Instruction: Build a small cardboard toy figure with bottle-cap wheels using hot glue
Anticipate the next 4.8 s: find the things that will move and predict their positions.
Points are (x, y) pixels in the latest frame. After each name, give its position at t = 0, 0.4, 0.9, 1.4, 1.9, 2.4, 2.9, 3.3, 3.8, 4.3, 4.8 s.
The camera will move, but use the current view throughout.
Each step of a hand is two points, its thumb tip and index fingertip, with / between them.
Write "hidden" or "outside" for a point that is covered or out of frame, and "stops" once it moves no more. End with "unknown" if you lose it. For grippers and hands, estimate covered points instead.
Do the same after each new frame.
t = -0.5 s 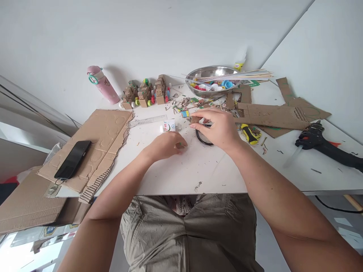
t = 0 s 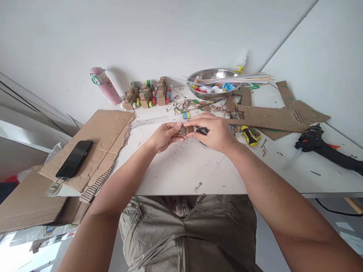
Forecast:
small folded cardboard piece: (183, 131) (186, 129) (186, 130) (186, 128) (187, 129) (188, 127) stops
left hand: (189, 121)/(184, 130) (190, 130)/(185, 131) (191, 127)/(186, 129) (191, 125)/(186, 129) (190, 128)/(185, 129) (189, 127)/(181, 126) (191, 127)/(180, 125) (190, 127)/(181, 124) stops
right hand: (183, 132)/(178, 128) (183, 131)/(178, 127) (183, 132)/(179, 127) (184, 131)/(180, 126) (183, 132)/(178, 126) (185, 130)/(180, 124) (186, 128)/(181, 123) stops

